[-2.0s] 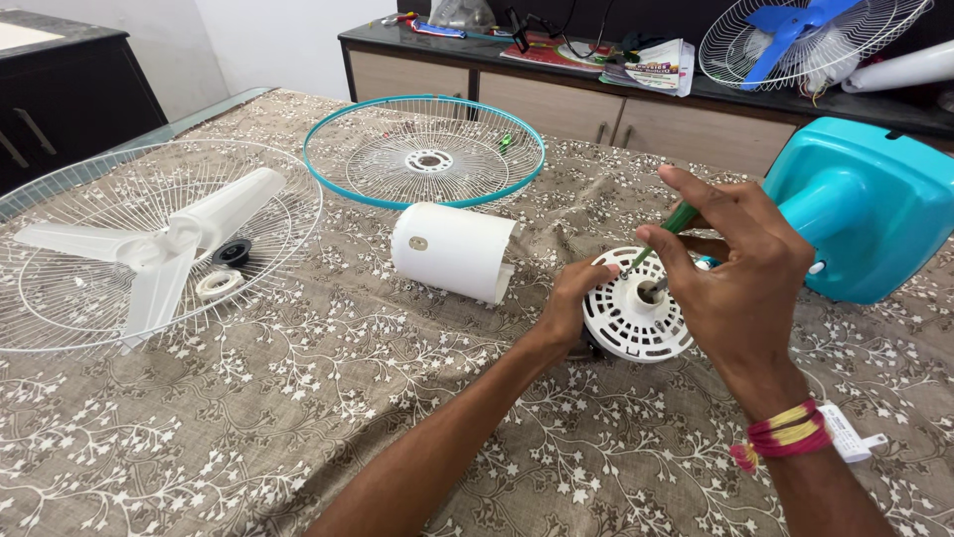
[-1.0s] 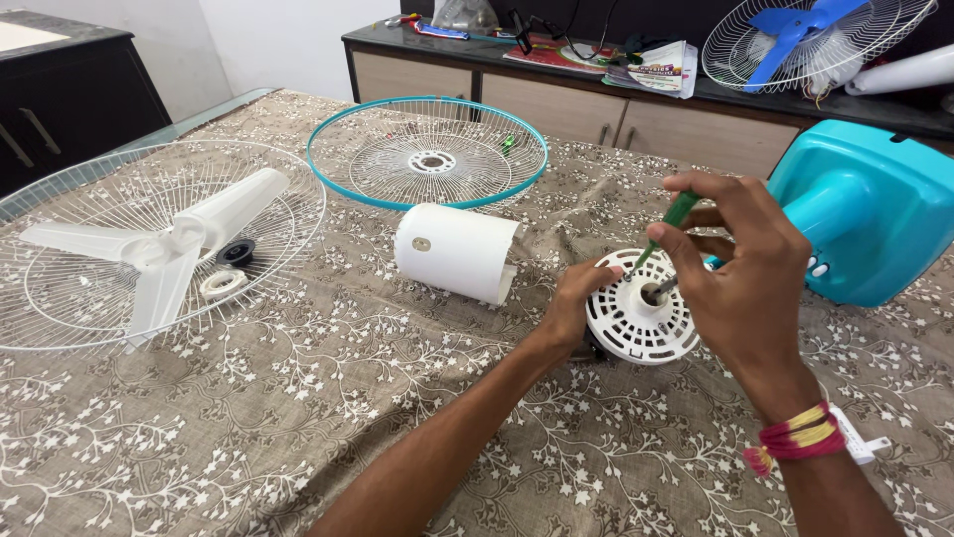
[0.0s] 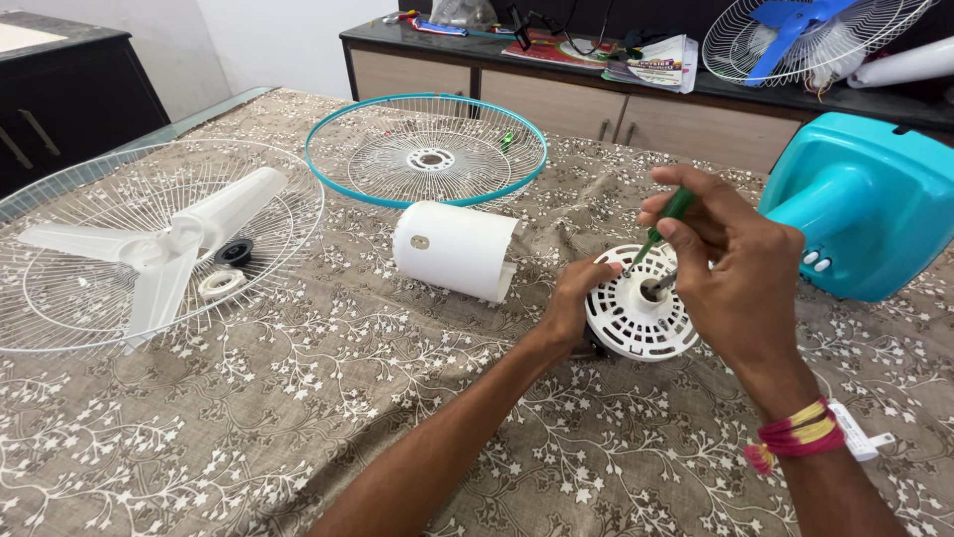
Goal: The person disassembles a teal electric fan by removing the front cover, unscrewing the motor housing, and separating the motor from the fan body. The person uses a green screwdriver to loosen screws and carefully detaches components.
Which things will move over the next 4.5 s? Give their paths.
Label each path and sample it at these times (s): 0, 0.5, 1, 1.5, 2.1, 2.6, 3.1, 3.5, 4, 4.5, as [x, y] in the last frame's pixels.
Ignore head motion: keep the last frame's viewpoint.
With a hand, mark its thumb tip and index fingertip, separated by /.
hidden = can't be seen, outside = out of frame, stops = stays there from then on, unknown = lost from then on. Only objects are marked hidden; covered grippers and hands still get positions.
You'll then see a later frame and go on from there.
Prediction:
right hand: [663, 222]/[660, 172] [654, 222]/[667, 169] [645, 229]/[657, 173] [665, 224]/[654, 173] [656, 230]/[646, 174] [645, 223]/[656, 179] [646, 221]/[690, 182] [638, 226]/[682, 191] [657, 221]/[660, 184] [644, 231]/[663, 183]

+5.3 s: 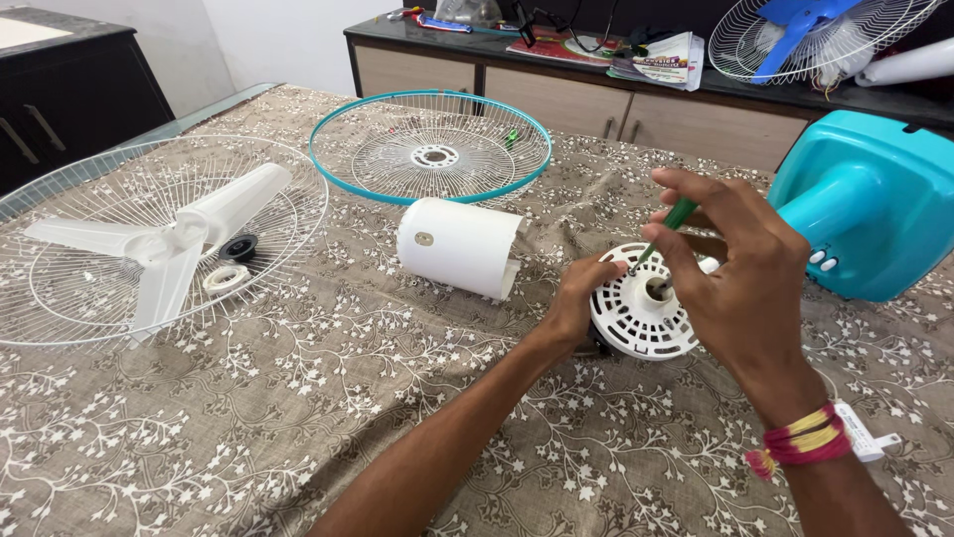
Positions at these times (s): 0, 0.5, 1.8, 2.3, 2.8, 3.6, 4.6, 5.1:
right hand: [648, 226]/[657, 175] [667, 223]/[660, 157] [668, 221]/[671, 180] [657, 227]/[663, 179] [678, 227]/[670, 157] [666, 228]/[673, 183] [681, 229]/[666, 176] [674, 226]/[697, 159]

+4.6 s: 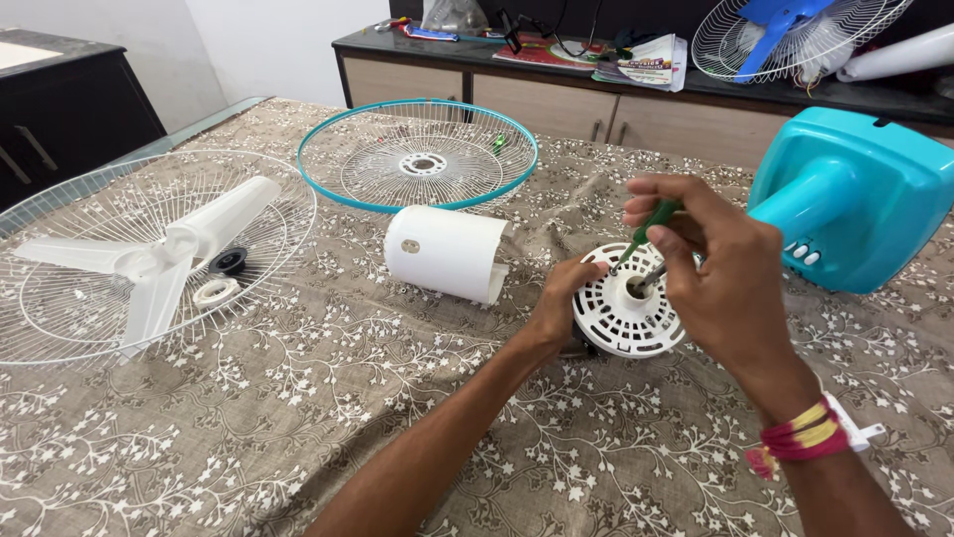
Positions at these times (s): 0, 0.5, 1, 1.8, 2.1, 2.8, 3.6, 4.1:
left hand: [599, 264]/[611, 278] [597, 257]/[609, 284] [594, 256]/[603, 287] [597, 258]/[605, 282] [588, 251]/[587, 259] [592, 259]/[604, 273] [591, 256]/[602, 274] [591, 258]/[608, 268]
right hand: [653, 227]/[634, 176] [645, 225]/[663, 159] [624, 230]/[635, 171] [640, 228]/[644, 148] [627, 233]/[644, 178] [613, 234]/[629, 179] [615, 231]/[639, 166] [634, 227]/[649, 154]

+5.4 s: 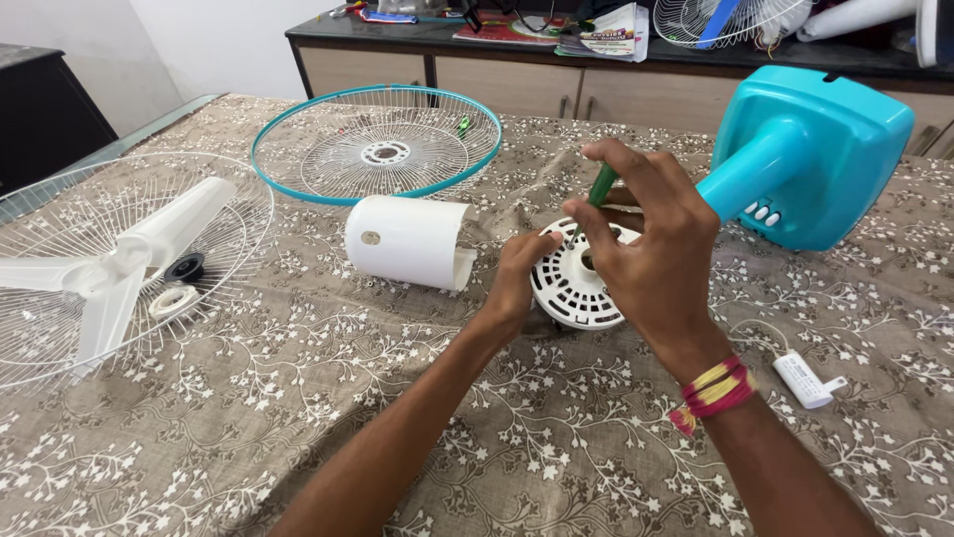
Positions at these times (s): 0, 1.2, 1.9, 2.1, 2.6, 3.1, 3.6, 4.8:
green screwdriver: [595, 200] [595, 200] [595, 195] [616, 174] [619, 203] [635, 247] [628, 311] [655, 312]
teal fan body with motor: [733, 183] [731, 183] [730, 184] [750, 171] [747, 192] [749, 201] [762, 248] [793, 275]
left hand: [554, 237]/[568, 251] [553, 237]/[573, 247] [555, 236]/[572, 252] [557, 239]/[572, 236] [566, 250]/[583, 237] [543, 230]/[588, 252] [576, 247]/[582, 266] [576, 349]/[598, 282]
right hand: [572, 200]/[585, 145] [593, 199]/[577, 134] [592, 199]/[574, 147] [620, 164]/[637, 122] [606, 211]/[604, 209] [621, 308]/[572, 231] [622, 363]/[604, 283] [609, 343]/[605, 304]

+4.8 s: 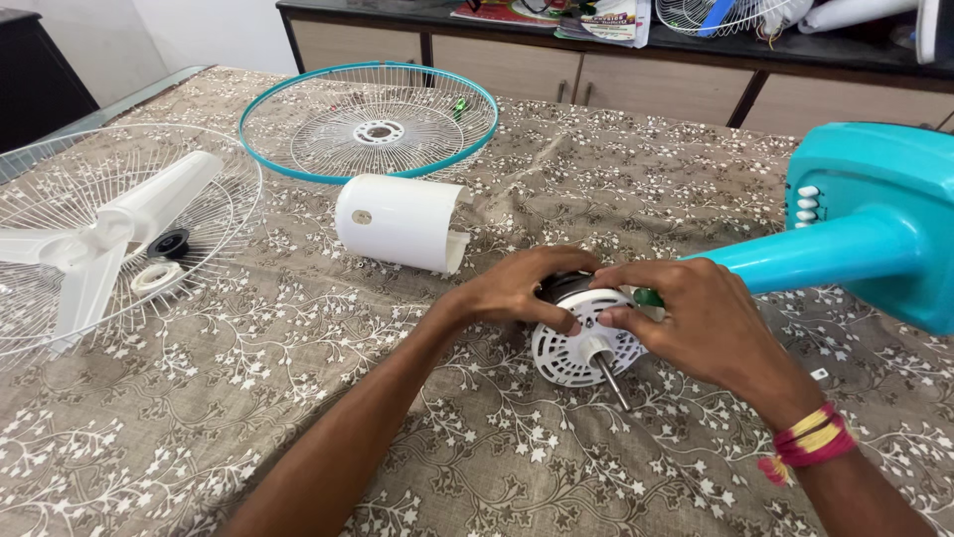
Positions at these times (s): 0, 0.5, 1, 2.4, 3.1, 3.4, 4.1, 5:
green screwdriver: [645, 297] [656, 282] [675, 352] [662, 380] [648, 388] [644, 392] [631, 362] [638, 359]
teal fan body with motor: [783, 263] [779, 260] [772, 261] [773, 255] [774, 253] [773, 255] [766, 250] [761, 245]
left hand: [566, 333]/[590, 268] [568, 327]/[599, 278] [589, 318]/[591, 277] [592, 315]/[593, 275] [590, 313]/[591, 273] [593, 314]/[594, 274] stops
right hand: [598, 327]/[596, 289] [624, 288]/[627, 286] [678, 355]/[688, 334] [665, 387]/[687, 388] [642, 405]/[668, 393] [640, 410]/[657, 400] [647, 379]/[647, 358] [652, 373]/[650, 360]

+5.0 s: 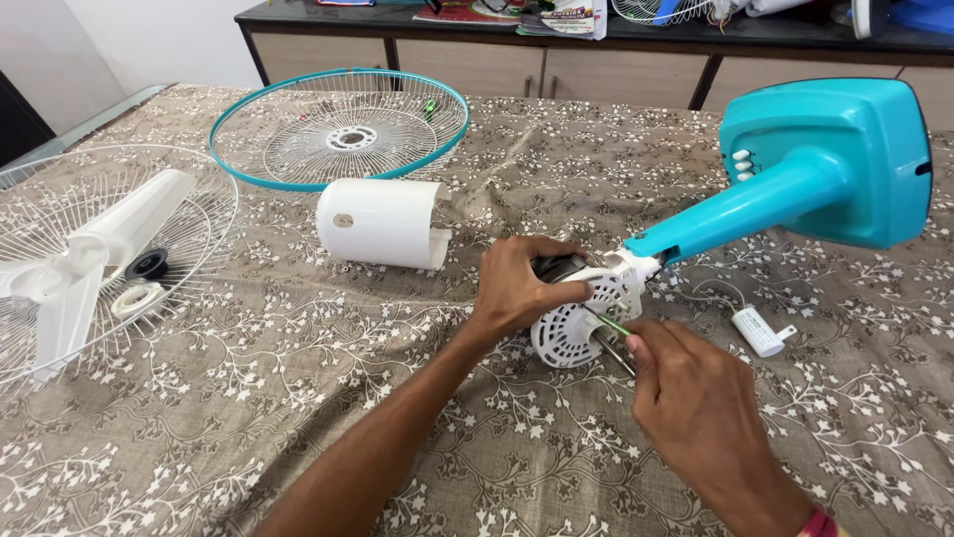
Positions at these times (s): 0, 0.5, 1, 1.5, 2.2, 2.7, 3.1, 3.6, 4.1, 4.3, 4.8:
green screwdriver: [622, 331] [636, 326] [629, 324] [638, 330] [634, 317] [629, 319] [628, 314] [631, 319] [642, 321] stops
teal fan body with motor: [727, 215] [714, 202] [714, 201] [711, 200] [701, 193] stops
right hand: [636, 343]/[634, 332] [665, 363]/[631, 305] [649, 341]/[647, 333] [655, 361]/[630, 310] [649, 334]/[641, 311] [643, 325]/[647, 322] [651, 336]/[635, 306] [643, 332]/[639, 316] [658, 334]/[639, 301] [636, 336]/[644, 314] [657, 330]/[638, 309]

